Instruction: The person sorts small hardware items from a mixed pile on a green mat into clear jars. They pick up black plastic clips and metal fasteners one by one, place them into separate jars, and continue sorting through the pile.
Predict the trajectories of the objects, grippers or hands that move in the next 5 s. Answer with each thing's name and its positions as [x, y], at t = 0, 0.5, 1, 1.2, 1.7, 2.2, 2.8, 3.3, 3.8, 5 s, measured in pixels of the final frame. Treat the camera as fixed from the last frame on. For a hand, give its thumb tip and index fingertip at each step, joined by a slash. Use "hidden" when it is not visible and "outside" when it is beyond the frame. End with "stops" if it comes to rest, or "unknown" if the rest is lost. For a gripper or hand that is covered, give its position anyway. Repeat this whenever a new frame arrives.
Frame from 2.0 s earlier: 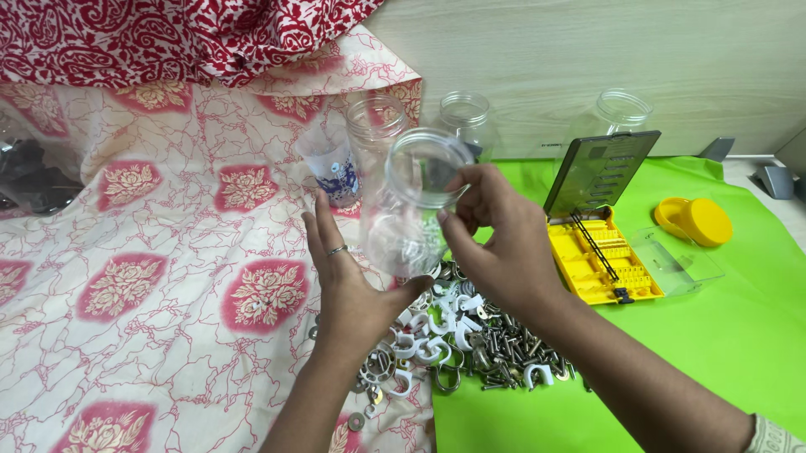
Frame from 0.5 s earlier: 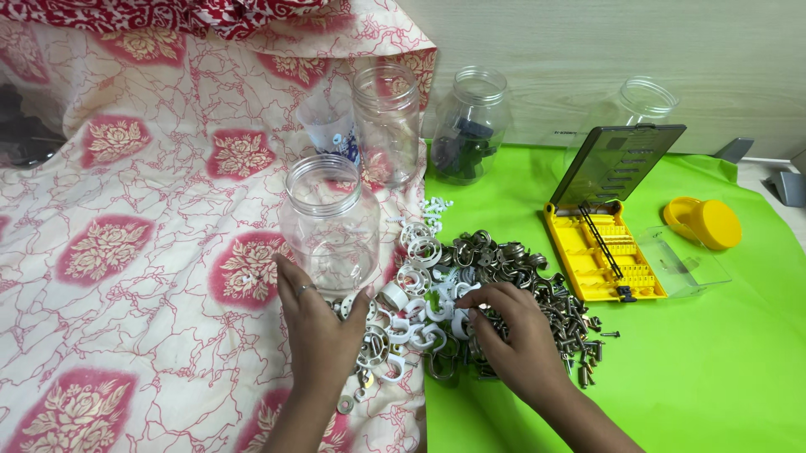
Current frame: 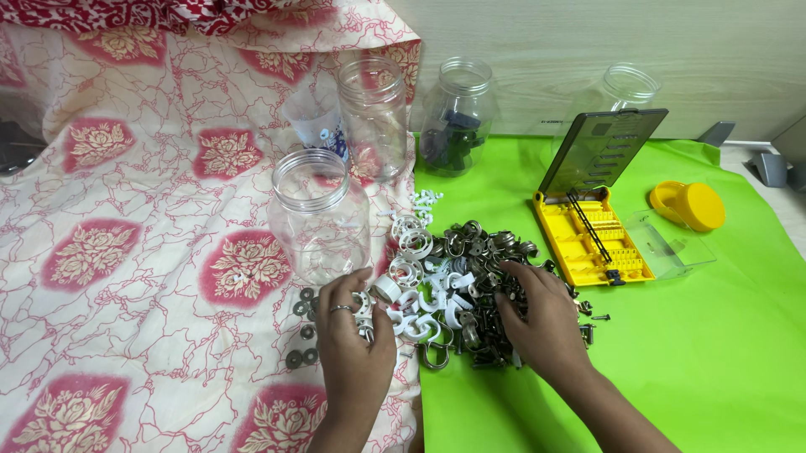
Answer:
U-shaped metal clamp: hidden hidden hidden [491, 240] [493, 240] [463, 263] [399, 208] [325, 184] [323, 177] [339, 228]
left hand: [378, 306]/[366, 272] [396, 315]/[392, 278] [397, 307]/[385, 267] [403, 300]/[394, 260] [441, 280]/[434, 239] [457, 287]/[443, 224] [416, 227]/[398, 186] [338, 193]/[316, 164] [337, 189]/[313, 168] [409, 270]/[420, 257]
right hand: [501, 297]/[505, 265] [475, 265]/[479, 236] [489, 257]/[490, 247] [499, 238]/[502, 233] [513, 237]/[510, 231] [485, 251]/[472, 243] [500, 248]/[482, 242] [504, 259]/[489, 254] [505, 263]/[489, 259] [490, 255]/[475, 220]

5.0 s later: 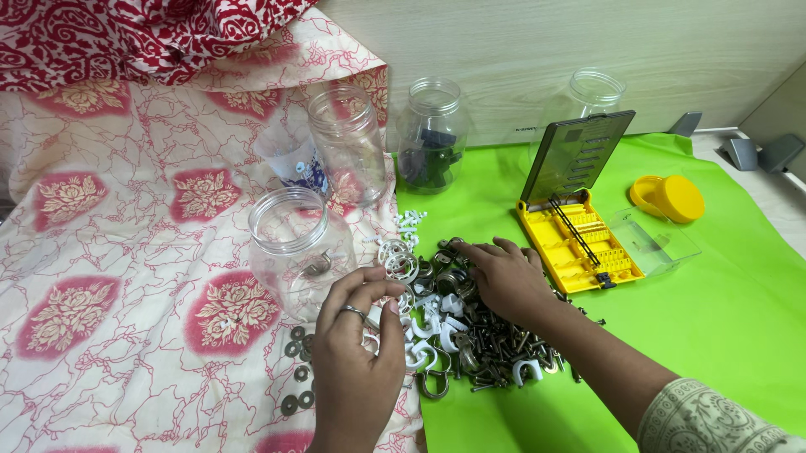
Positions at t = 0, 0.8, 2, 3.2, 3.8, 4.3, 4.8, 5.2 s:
U-shaped metal clamp: hidden hidden [474, 264] [417, 305] [293, 190] [293, 202] hidden hidden
left hand: [389, 308]/[398, 292] [402, 314]/[409, 300] [407, 321]/[411, 307] [436, 326]/[402, 281] [305, 207]/[278, 177] [300, 214]/[277, 182] [310, 213]/[280, 179] [346, 266]/[335, 230]
right hand: [475, 274]/[455, 240] [480, 275]/[468, 263] [481, 270]/[480, 260] [433, 300]/[419, 298] [446, 306]/[428, 304] [458, 307]/[442, 310] [461, 318]/[445, 317] [456, 296]/[448, 289]

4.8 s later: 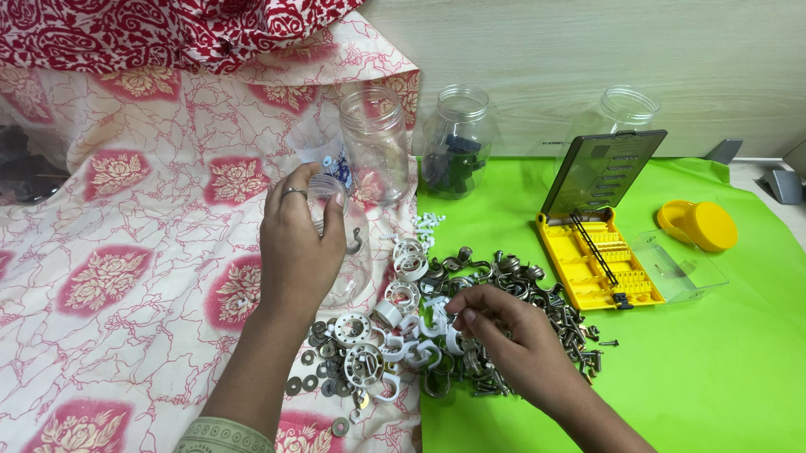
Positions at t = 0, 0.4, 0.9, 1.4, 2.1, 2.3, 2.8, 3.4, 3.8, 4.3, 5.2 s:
U-shaped metal clamp: hidden hidden hidden hidden hidden [485, 255] [493, 254] [441, 318] [429, 293] [331, 201] hidden
left hand: [335, 199]/[312, 164] [364, 250]/[357, 214] [402, 317]/[403, 293] [395, 321]/[395, 295] [395, 321]/[394, 297] [393, 323]/[394, 298] [394, 318]/[395, 294] [459, 341]/[424, 260] [447, 313]/[412, 259] [349, 213]/[335, 196] [346, 249]/[341, 216]
right hand: [470, 315]/[454, 313] [468, 294]/[460, 286] [504, 261]/[488, 234] [493, 263]/[486, 259] [490, 265]/[492, 256] [493, 259]/[496, 249] [496, 258]/[508, 255] [446, 298]/[446, 288] [461, 293]/[449, 286] [473, 301]/[460, 296] [517, 254]/[510, 239]

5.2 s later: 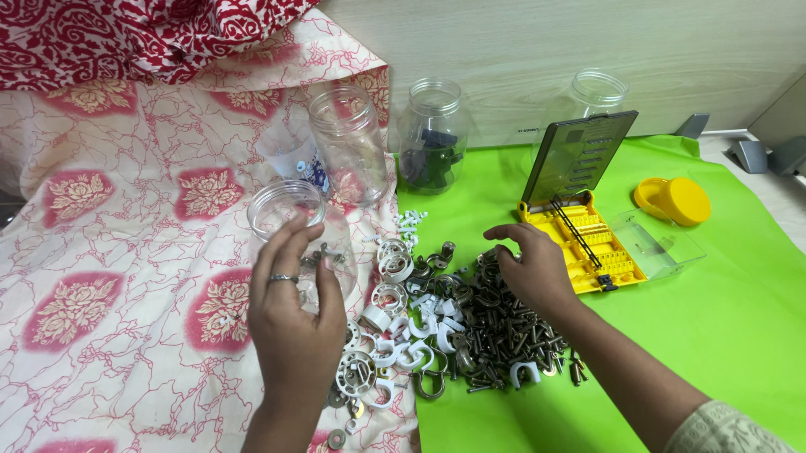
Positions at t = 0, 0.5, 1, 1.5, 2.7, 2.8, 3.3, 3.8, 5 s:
U-shaped metal clamp: hidden hidden [487, 233] [450, 250] [399, 308] [393, 308] [379, 293] [309, 232] [289, 211]
left hand: [322, 264]/[314, 230] [371, 320]/[363, 287] [380, 318]/[375, 289] [415, 328]/[396, 273] [410, 325]/[395, 289] [408, 324]/[393, 287] [384, 312]/[369, 270] [320, 246]/[293, 214] [296, 222]/[268, 198]
right hand: [500, 250]/[491, 235] [503, 252]/[489, 236] [499, 239]/[501, 230] [456, 263]/[457, 266] [405, 304]/[407, 315] [404, 305]/[408, 316] [421, 294]/[400, 298] [428, 288]/[400, 308] [428, 295]/[404, 314]

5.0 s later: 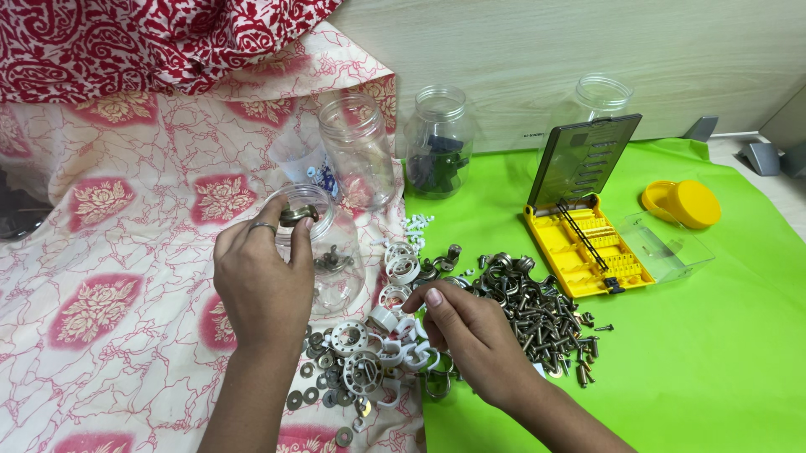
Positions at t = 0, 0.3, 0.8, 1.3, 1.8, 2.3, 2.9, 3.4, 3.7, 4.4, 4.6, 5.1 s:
U-shaped metal clamp: hidden hidden hidden hidden hidden hidden [494, 252] [431, 269] [408, 276] [278, 200] [276, 207] hidden
left hand: [305, 225]/[279, 202] [306, 225]/[280, 200] [306, 224]/[280, 197] [306, 226]/[280, 198] [321, 250]/[299, 213] [370, 320]/[358, 280] [367, 316]/[360, 280] [416, 321]/[399, 273] [419, 326]/[399, 272] [289, 217]/[262, 190] [282, 218]/[265, 195] [302, 214]/[281, 193]
right hand: [432, 295]/[409, 314] [433, 294]/[412, 315] [434, 294]/[413, 316] [435, 294]/[415, 316] [472, 254]/[471, 247] [479, 272]/[475, 261] [499, 253]/[484, 243] [440, 266]/[430, 253] [410, 287]/[409, 265] [462, 267]/[457, 258] [483, 262]/[482, 244] [489, 271]/[487, 244]

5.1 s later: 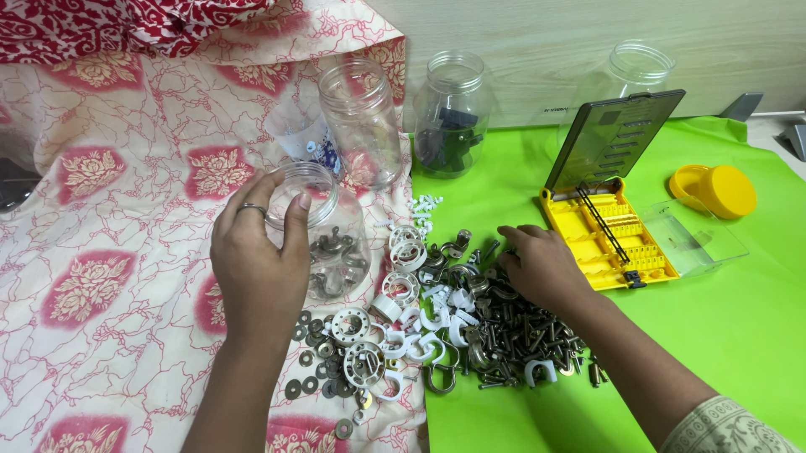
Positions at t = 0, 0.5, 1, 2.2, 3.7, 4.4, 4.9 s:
U-shaped metal clamp: hidden hidden hidden [482, 248] [271, 176] hidden hidden
left hand: [302, 197]/[279, 173] [333, 265]/[327, 227] [361, 299]/[361, 259] [391, 301]/[384, 267] [283, 192]/[260, 164] [307, 213]/[282, 176] [388, 288]/[376, 258]
right hand: [501, 258]/[501, 229] [519, 253]/[505, 238] [515, 255]/[504, 244] [493, 245]/[484, 231] [463, 272]/[462, 254] [478, 276]/[475, 261] [505, 260]/[503, 237]

